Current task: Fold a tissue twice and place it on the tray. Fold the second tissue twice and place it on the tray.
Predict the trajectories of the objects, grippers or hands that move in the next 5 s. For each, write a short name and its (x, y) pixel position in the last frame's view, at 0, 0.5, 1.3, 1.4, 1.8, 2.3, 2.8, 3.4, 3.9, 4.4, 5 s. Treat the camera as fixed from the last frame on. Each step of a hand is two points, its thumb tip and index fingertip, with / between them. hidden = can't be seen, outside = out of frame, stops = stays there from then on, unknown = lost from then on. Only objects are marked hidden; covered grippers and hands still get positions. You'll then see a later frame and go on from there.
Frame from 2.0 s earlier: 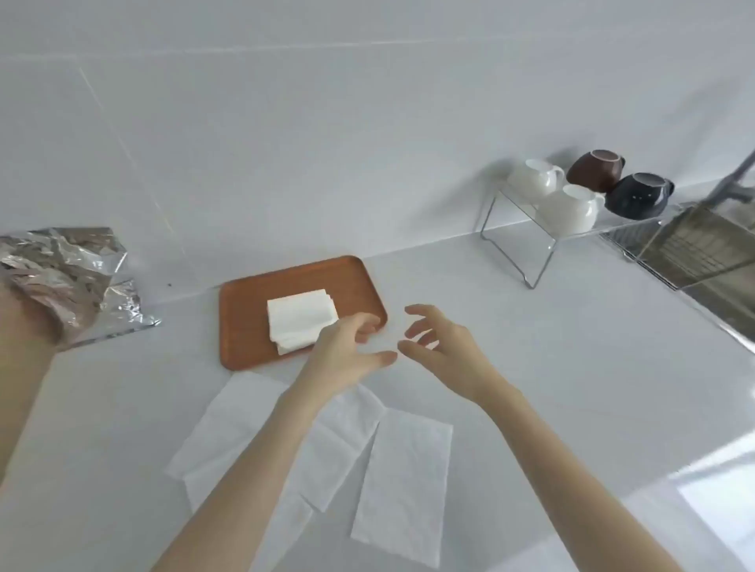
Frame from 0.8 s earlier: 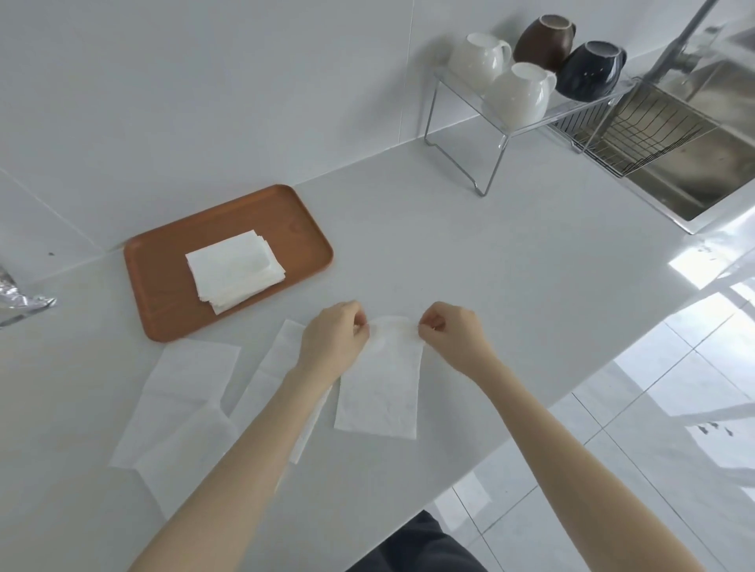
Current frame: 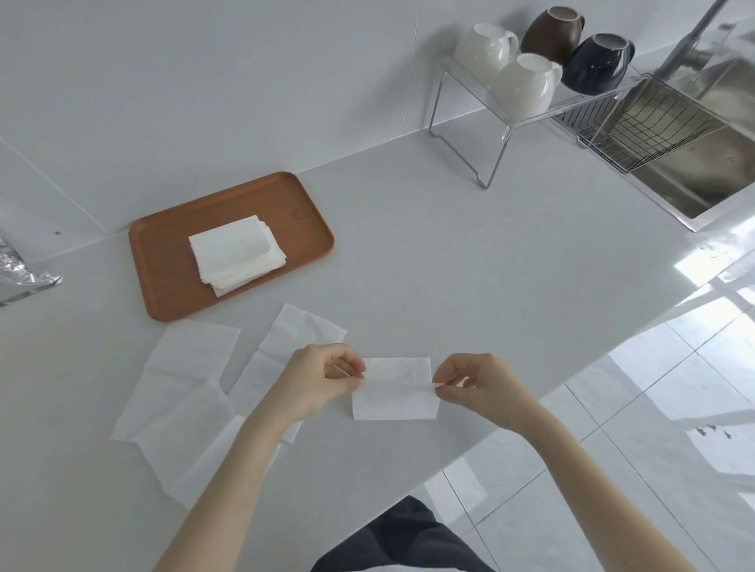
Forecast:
white paper tissue: (395, 392) (394, 385) (377, 368) (364, 365) (273, 317) (216, 245) (228, 237) (221, 238) stops
white paper tissue: (278, 363) (278, 363) (278, 363) (278, 363) (278, 363) (278, 363) (278, 363) (278, 363) (281, 356) (264, 297) (279, 337)
left hand: (358, 382)/(364, 374) (362, 392)/(367, 368) (350, 379)/(351, 383) (333, 358)/(338, 363) (228, 304)/(236, 295) (173, 231)/(178, 225) (203, 236)/(196, 223) (286, 308)/(290, 293) (275, 303)/(276, 303) (248, 296)/(244, 288) (235, 305)/(244, 304)
right hand: (439, 390)/(437, 389) (431, 379)/(425, 361) (408, 376)/(408, 380) (395, 352)/(391, 352) (298, 280)/(293, 280) (236, 212)/(231, 214) (260, 214)/(258, 205) (326, 322)/(334, 322) (328, 306)/(325, 307) (297, 269)/(294, 269) (293, 284)/(290, 282)

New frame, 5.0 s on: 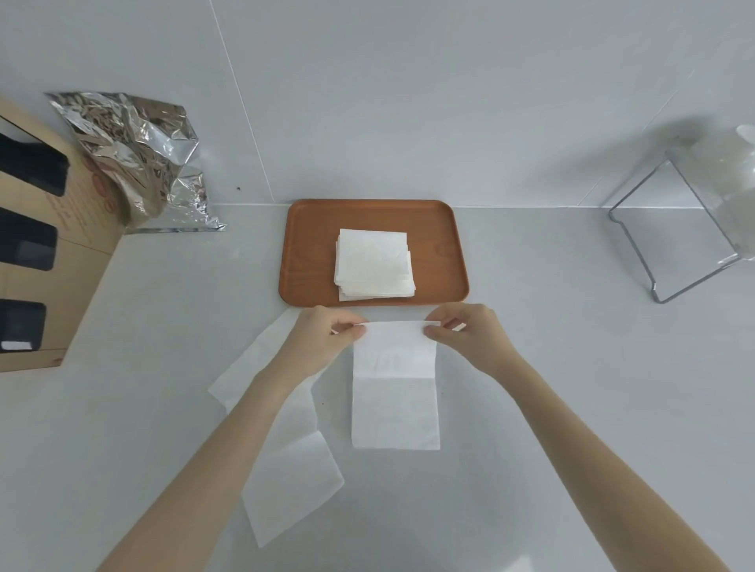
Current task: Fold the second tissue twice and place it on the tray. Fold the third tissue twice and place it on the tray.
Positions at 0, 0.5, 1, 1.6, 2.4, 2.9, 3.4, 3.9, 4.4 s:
white paper tissue: (395, 383) (390, 393) (389, 397) (386, 384) (374, 254) stops
white paper tissue: (289, 462) (289, 462) (289, 462) (289, 462) (289, 462) (289, 462) (289, 462) (285, 455) (300, 432)
left hand: (364, 328)/(371, 329) (357, 368)/(365, 368) (366, 376)/(365, 380) (361, 355)/(362, 356) (345, 226)/(347, 223) (340, 240)/(339, 231) (266, 358)/(271, 349) (238, 410)/(236, 396) (257, 387)/(257, 387)
right hand: (424, 330)/(425, 329) (426, 370)/(423, 370) (422, 382)/(417, 384) (423, 359)/(421, 361) (406, 233)/(407, 232) (406, 241)/(405, 230) (318, 338)/(314, 340) (302, 379)/(301, 370) (322, 367)/(324, 367)

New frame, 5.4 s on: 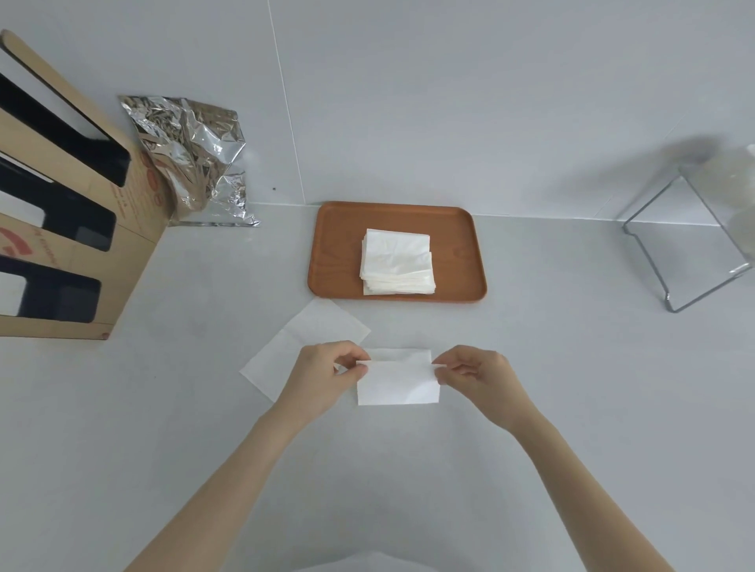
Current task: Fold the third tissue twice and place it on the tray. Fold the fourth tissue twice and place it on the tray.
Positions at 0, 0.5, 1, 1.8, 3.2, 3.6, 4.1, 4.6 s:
white paper tissue: (398, 380) (397, 374) (395, 375) (397, 343) (397, 253) stops
white paper tissue: (295, 348) (295, 348) (295, 348) (295, 348) (295, 348) (320, 363) (347, 387) (383, 370)
left hand: (365, 366)/(372, 365) (364, 361)/(368, 337) (374, 405)/(377, 392) (376, 323)/(383, 324) (318, 306)/(321, 303) (328, 318)/(334, 297) (345, 340)/(343, 336) (360, 348)/(363, 348)
right hand: (438, 372)/(434, 373) (432, 358)/(429, 336) (426, 396)/(421, 390) (430, 328)/(429, 323) (372, 308)/(371, 313) (364, 328)/(366, 325) (386, 342)/(380, 338) (415, 350)/(409, 350)

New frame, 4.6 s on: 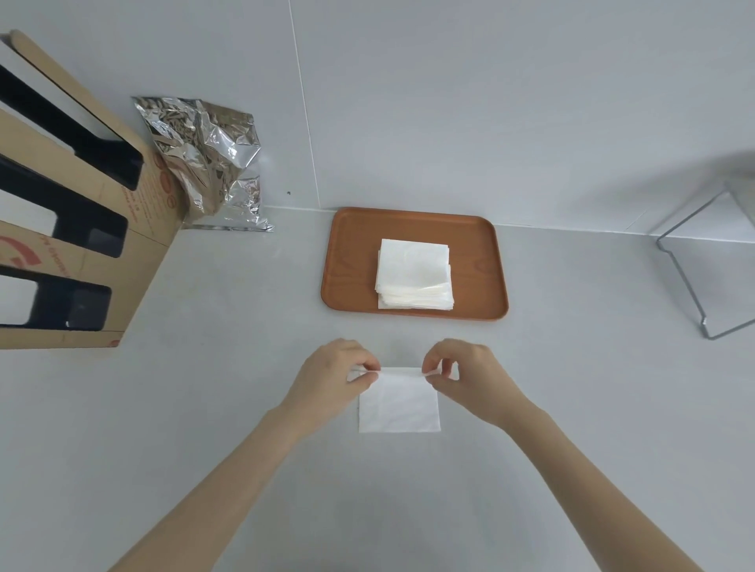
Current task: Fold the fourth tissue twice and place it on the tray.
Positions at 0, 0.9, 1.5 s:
white paper tissue: (399, 401) (400, 411) (423, 291)
left hand: (374, 371)/(377, 371) (377, 378)/(378, 373) (398, 271)/(400, 270)
right hand: (433, 377)/(427, 379) (428, 382)/(426, 372) (456, 272)/(453, 272)

